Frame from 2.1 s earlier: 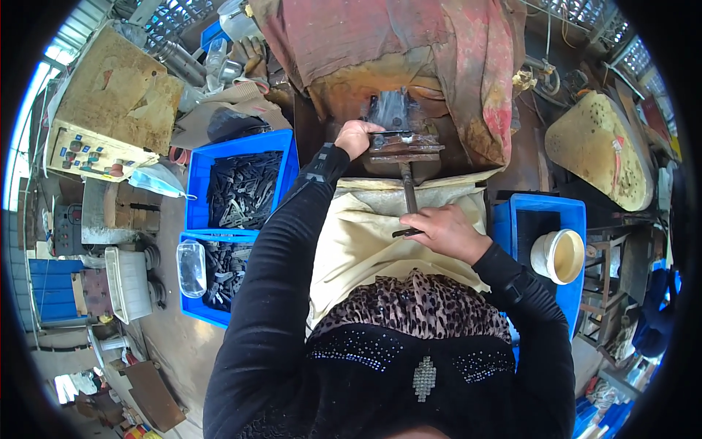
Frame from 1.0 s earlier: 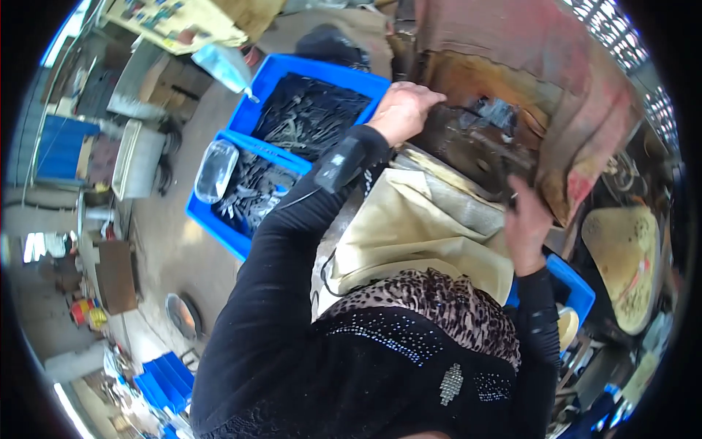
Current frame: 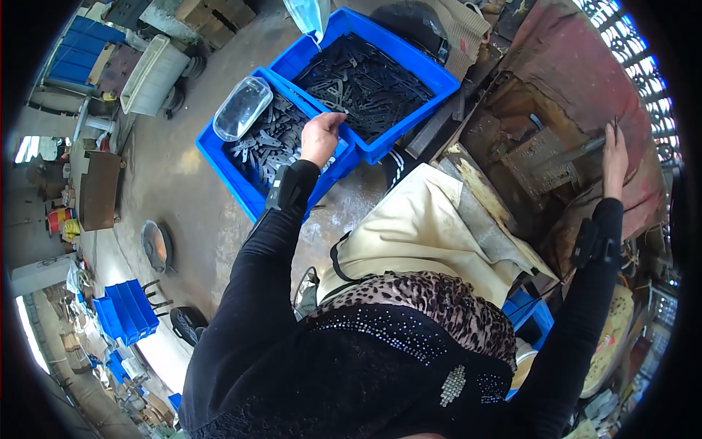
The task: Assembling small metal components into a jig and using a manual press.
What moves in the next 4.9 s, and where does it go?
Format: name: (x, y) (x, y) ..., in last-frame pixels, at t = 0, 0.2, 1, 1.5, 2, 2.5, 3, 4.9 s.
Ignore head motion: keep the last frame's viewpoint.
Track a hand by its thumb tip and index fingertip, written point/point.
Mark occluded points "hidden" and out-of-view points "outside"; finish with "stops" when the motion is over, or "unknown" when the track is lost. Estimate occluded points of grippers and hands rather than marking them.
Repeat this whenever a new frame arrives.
dark metal strip: (615, 128) (586, 173) (559, 231) (557, 226) (562, 231) (559, 229) (558, 225) (594, 106)
left hand: (329, 127)/(339, 117) (334, 113)/(343, 104) (335, 91)/(336, 90) (337, 98)/(335, 98) (338, 97)/(338, 93) (338, 95)/(333, 91) (336, 104)/(338, 95) unknown
right hand: (606, 124)/(610, 122) (583, 172)/(588, 166) (552, 228)/(553, 227) (553, 229)/(553, 228) (555, 231)/(554, 229) (554, 231)/(554, 229) (553, 227)/(554, 225) (594, 117)/(593, 124)

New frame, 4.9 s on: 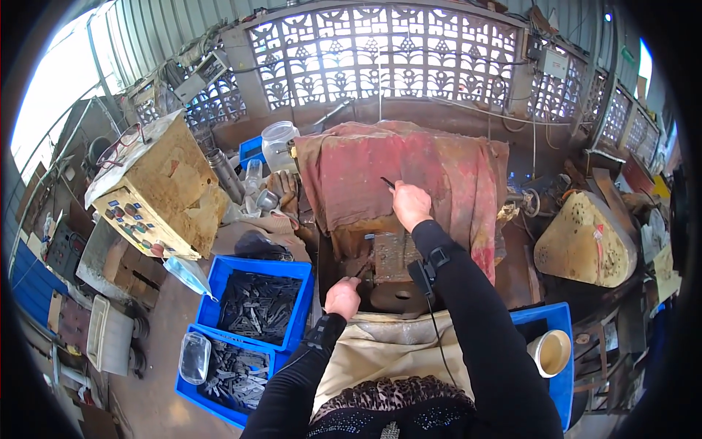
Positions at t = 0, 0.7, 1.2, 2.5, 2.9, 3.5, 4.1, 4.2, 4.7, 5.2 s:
dark metal strip: (389, 183) (389, 183) hidden hidden hidden (388, 182) (390, 182) (389, 182) (390, 181) (395, 220)

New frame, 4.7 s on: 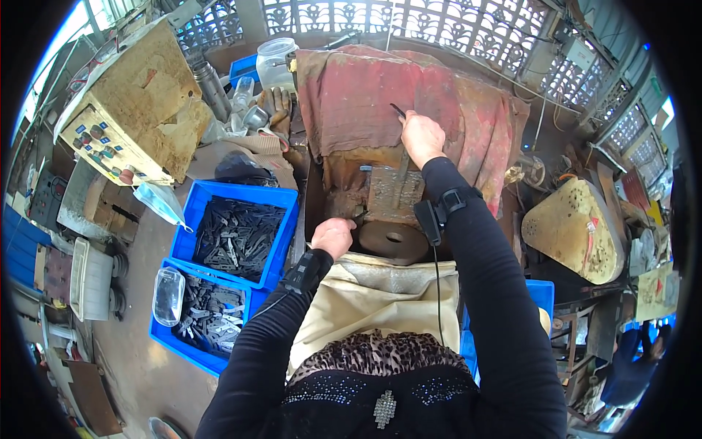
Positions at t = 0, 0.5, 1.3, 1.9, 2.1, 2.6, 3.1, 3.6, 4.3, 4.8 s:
hinged metal jig with lever handle: (399, 185) (401, 199) (404, 234) (404, 253) (399, 251) (399, 251) (402, 251) (400, 252) (400, 248) (397, 221)
dark metal strip: (399, 111) (401, 153) (399, 244) (393, 304) (428, 246) (448, 221) (401, 298) (400, 303) (396, 304) (415, 235)
dark metal strip: hidden hidden hidden hidden (382, 211) (431, 230) hidden hidden hidden hidden
dark metal strip: (358, 216) (357, 217) (362, 179) (369, 190) (372, 192) (420, 240) (377, 198) (382, 215) (391, 214) hidden
left hand: (345, 234)/(353, 227) (346, 235)/(353, 229) (352, 202)/(359, 190) (361, 219)/(360, 222) (357, 222)/(356, 223) (410, 252)/(425, 234) (357, 209)/(372, 196) (357, 216)/(376, 210) (362, 218)/(381, 212) (346, 213)/(355, 197)

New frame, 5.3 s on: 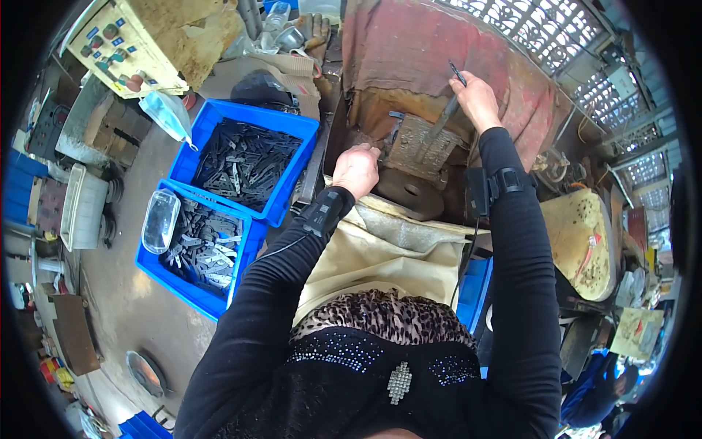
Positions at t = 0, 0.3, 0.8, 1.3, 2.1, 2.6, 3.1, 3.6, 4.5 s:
dark metal strip: (457, 74) (458, 69) (469, 148) (463, 185) (468, 182) (468, 186) (470, 189) (472, 190) (468, 184)
left hand: (373, 161)/(376, 157) (374, 161)/(377, 157) (375, 162)/(377, 160) (374, 160)/(376, 159) (348, 170)/(359, 162) (242, 174)/(247, 165) (255, 183)/(258, 179) (253, 183)/(253, 184) (295, 148)/(306, 133)
right hand: (452, 81)/(458, 78) (453, 76)/(457, 74) (461, 150)/(465, 144) (463, 192)/(465, 189) (466, 190)/(470, 192) (466, 191)/(470, 190) (468, 195)/(474, 193) (468, 194)/(473, 192) (462, 191)/(459, 190)

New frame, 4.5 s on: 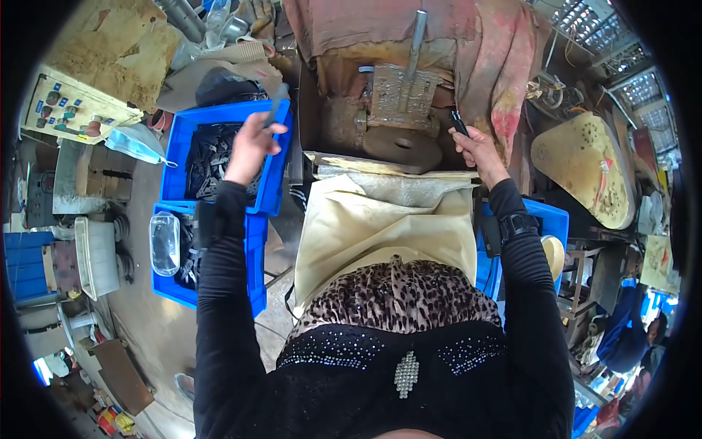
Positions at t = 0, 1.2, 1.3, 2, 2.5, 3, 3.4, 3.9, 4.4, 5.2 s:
hinged metal jig with lever handle: (406, 90) (407, 88) (406, 88) (406, 87) (405, 88) (406, 87) (406, 86) (407, 99) (408, 149) (412, 151)
dark metal strip: (460, 125) (416, 7) (415, 6) (413, 3) (413, 3) (414, 3) (412, 3) (432, 32) (410, 210) (464, 149)
dark metal strip: (274, 109) (366, 108) (365, 108) (367, 111) (368, 113) (369, 115) (369, 116) (358, 97) (365, 94) (391, 88)
left hand: (268, 134)/(275, 115) (351, 133)/(361, 125) stops
right hand: (455, 134)/(452, 133) (409, 14)/(419, 7) (407, 13)/(418, 8) (410, 12)/(418, 11) (407, 12)/(417, 14) (410, 12)/(417, 11) (408, 11)/(414, 12) (422, 40)/(428, 42) (415, 212)/(419, 204) (457, 140)/(450, 140)

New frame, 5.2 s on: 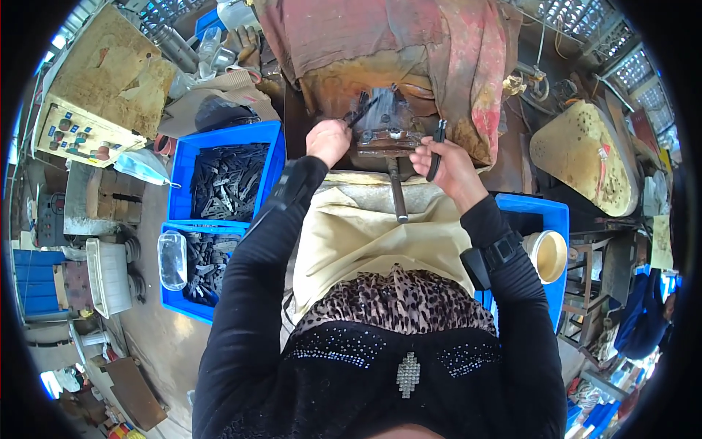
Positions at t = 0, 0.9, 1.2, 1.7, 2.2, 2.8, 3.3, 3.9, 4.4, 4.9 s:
hinged metal jig with lever handle: (393, 162) (393, 162) (393, 162) (393, 162) (393, 162) (393, 162) (393, 162) (393, 162) (393, 117) (376, 102)
dark metal strip: (437, 149) (428, 119) (422, 124) (418, 124) (418, 125) (417, 126) (418, 127) (417, 125) (424, 120) (423, 122)
dark metal strip: (361, 101) (361, 129) (366, 130) (368, 130) (372, 129) (372, 131) (373, 132) (362, 129) hidden hidden
left hand: (349, 133)/(341, 134) (334, 136)/(351, 124) (339, 139)/(359, 130) (343, 139)/(359, 131) (345, 137)/(363, 129) (345, 140)/(363, 132) (345, 142)/(365, 135) (374, 199)/(402, 185) (391, 109)/(388, 90) (378, 47)/(366, 39)
right hand: (428, 141)/(421, 143) (425, 130)/(430, 125) (420, 132)/(425, 128) (419, 133)/(424, 132) (419, 135)/(423, 134) (419, 135)/(424, 135) (421, 135)/(425, 132) stops

